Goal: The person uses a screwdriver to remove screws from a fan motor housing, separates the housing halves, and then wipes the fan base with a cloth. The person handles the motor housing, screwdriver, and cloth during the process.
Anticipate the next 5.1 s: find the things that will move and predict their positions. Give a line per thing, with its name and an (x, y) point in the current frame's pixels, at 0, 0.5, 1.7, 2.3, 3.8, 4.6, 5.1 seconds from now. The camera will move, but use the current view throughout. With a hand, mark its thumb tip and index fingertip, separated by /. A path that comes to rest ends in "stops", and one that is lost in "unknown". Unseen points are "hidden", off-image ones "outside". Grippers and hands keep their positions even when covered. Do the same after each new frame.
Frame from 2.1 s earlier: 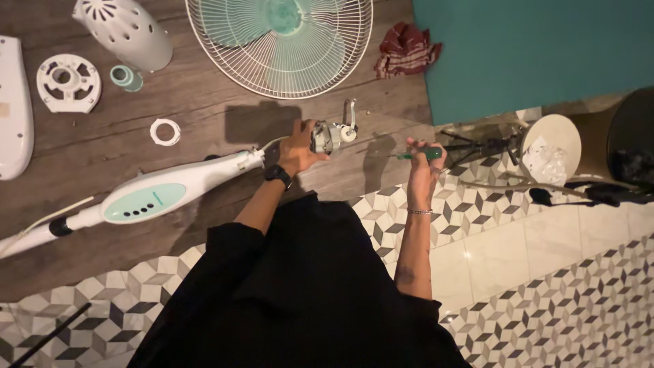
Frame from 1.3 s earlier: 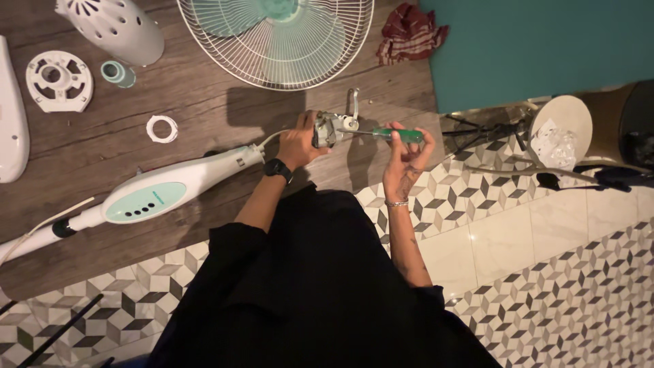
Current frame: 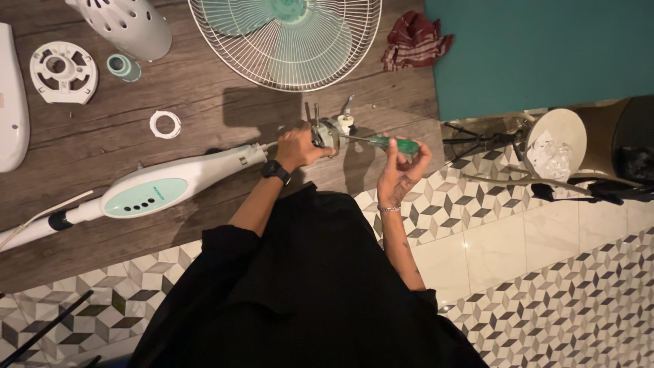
metal fan motor assembly: (328, 134) (329, 141) (313, 125) (310, 121) (300, 111) (288, 103) (295, 107)
green-handled screwdriver: (386, 143) (364, 146) (342, 134) (335, 128) (398, 119) (366, 114) (365, 111)
left hand: (334, 154)/(308, 135) (321, 165)/(312, 128) (308, 151)/(299, 109) (294, 145)/(251, 117) (304, 138)/(291, 89) (300, 126)/(271, 81) (308, 126)/(283, 85)
right hand: (392, 143)/(411, 142) (349, 152)/(354, 151) (322, 136)/(327, 111) (317, 132)/(323, 107) (400, 113)/(416, 103) (365, 109)/(380, 100) (362, 108)/(377, 100)

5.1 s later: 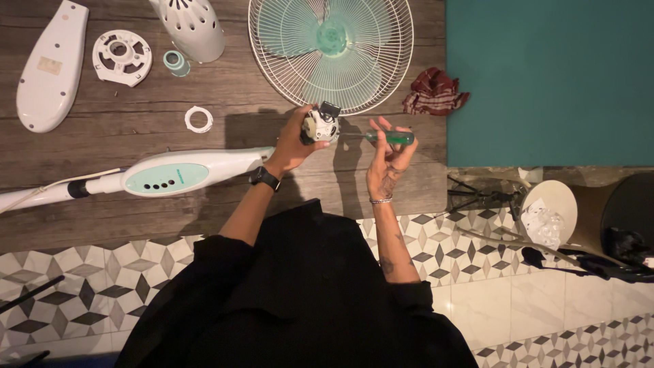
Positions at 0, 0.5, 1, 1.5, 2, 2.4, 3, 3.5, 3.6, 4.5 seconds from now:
metal fan motor assembly: (321, 125) (323, 124) (325, 124) (319, 120) (322, 118) (324, 120) (316, 112) stops
green-handled screwdriver: (383, 137) (383, 138) (369, 128) (361, 124) (363, 123) (373, 116) (368, 120) (364, 119) (363, 120) (359, 117)
left hand: (329, 144)/(315, 105) (330, 148)/(317, 103) (332, 147)/(319, 104) (329, 140)/(311, 101) (331, 139)/(314, 99) (333, 140)/(315, 98) (328, 133)/(306, 94) stops
right hand: (381, 134)/(395, 129) (380, 135)/(396, 129) (358, 131)/(380, 114) (358, 129)/(370, 112) (358, 126)/(369, 110) (369, 121)/(379, 101) (368, 123)/(376, 102) (367, 124)/(376, 105) (365, 124)/(374, 101) (368, 123)/(369, 107)

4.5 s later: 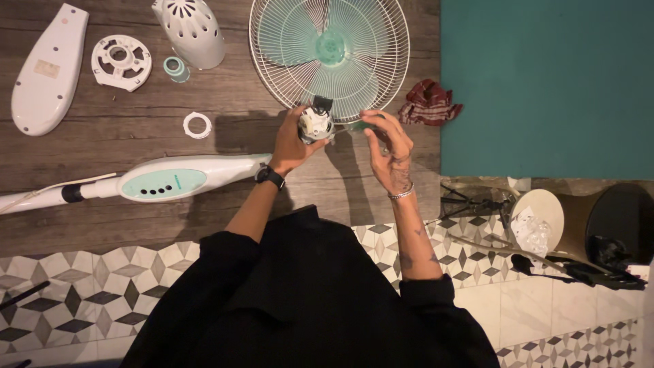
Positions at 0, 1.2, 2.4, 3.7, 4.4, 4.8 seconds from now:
metal fan motor assembly: (316, 123) (326, 133) (327, 133) (322, 127) (308, 118) (321, 128)
green-handled screwdriver: (358, 126) (368, 130) (368, 132) (365, 125) (379, 113) (366, 129)
left hand: (327, 142)/(307, 106) (334, 151)/(317, 114) (335, 153)/(319, 114) (332, 146)/(314, 110) (322, 138)/(302, 103) (330, 147)/(311, 110)
right hand: (367, 132)/(367, 116) (366, 126)/(381, 112) (368, 125)/(386, 115) (360, 122)/(381, 113) (391, 122)/(405, 108) (378, 135)/(391, 119)

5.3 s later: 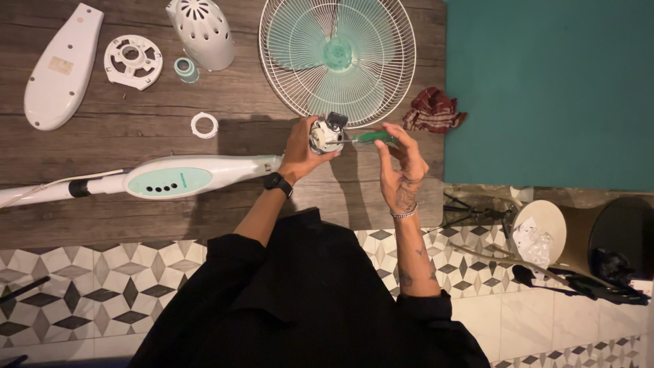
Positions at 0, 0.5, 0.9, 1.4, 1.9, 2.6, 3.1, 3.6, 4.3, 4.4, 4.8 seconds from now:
green-handled screwdriver: (368, 137) (353, 138) (347, 135) (349, 134) (348, 136) (365, 135) (359, 126) (357, 124) (357, 117) (360, 118) (385, 122)
left hand: (339, 156)/(321, 119) (337, 155)/(319, 117) (334, 149)/(314, 113) (335, 155)/(320, 118) (337, 157)/(325, 121) (337, 158)/(324, 120) (333, 149)/(315, 113) (334, 151)/(319, 113) (329, 148)/(309, 111) stops
right hand: (378, 142)/(389, 126) (348, 147)/(358, 131) (345, 146)/(348, 133) (344, 133)/(360, 128) (345, 141)/(350, 132) (361, 134)/(380, 126) (363, 128)/(375, 109) (355, 125)/(370, 110) (362, 120)/(372, 100) (358, 121)/(372, 101) (390, 124)/(413, 110)

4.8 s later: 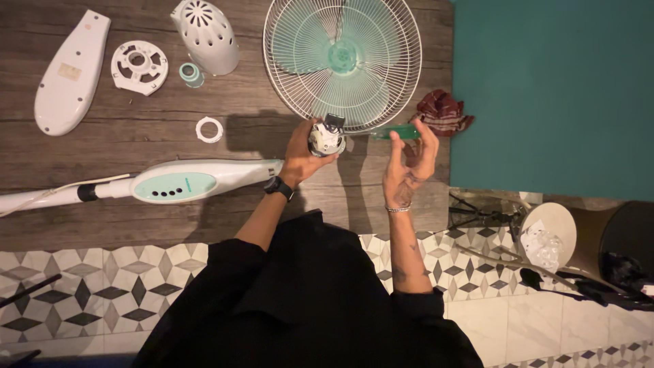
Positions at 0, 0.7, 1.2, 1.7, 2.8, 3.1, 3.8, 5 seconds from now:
green-handled screwdriver: (389, 133) (383, 131) (367, 129) (366, 127) (372, 121) (376, 120) (373, 124) (385, 130)
right hand: (394, 135)/(418, 120) (385, 131)/(405, 116) (367, 134)/(377, 118) (364, 129)/(370, 116) (370, 120)/(378, 107) (380, 120)/(395, 103) (372, 120)/(385, 103) (383, 127)/(407, 106)

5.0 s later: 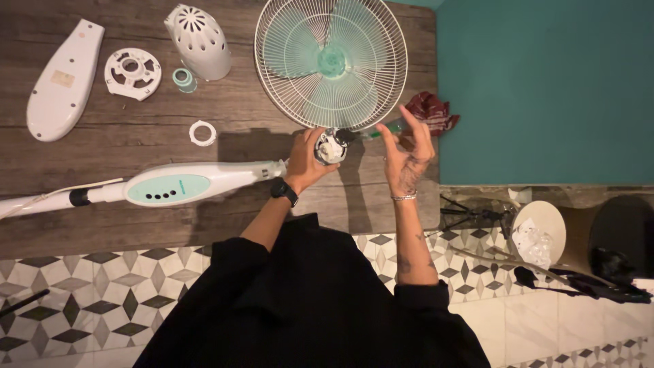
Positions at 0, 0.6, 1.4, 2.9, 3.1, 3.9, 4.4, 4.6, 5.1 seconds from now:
metal fan motor assembly: (331, 147) (337, 149) (322, 134) (319, 131) (321, 131) (318, 131) stops
green-handled screwdriver: (381, 130) (388, 137) (375, 121) (353, 98) (356, 96) (353, 101) (363, 99) stops
left hand: (337, 167)/(324, 129) (336, 171)/(331, 132) (331, 153)/(320, 119) (330, 151)/(317, 116) (329, 152)/(317, 116) (328, 151)/(317, 116) (326, 147)/(314, 115) (325, 144)/(309, 112) (329, 147)/(315, 114)
right hand: (379, 128)/(401, 106) (395, 141)/(402, 119) (374, 109)/(402, 108) (349, 99)/(358, 71) (349, 98)/(359, 73) (352, 101)/(361, 77) (364, 102)/(381, 73) (363, 105)/(378, 77) (355, 102)/(367, 76)

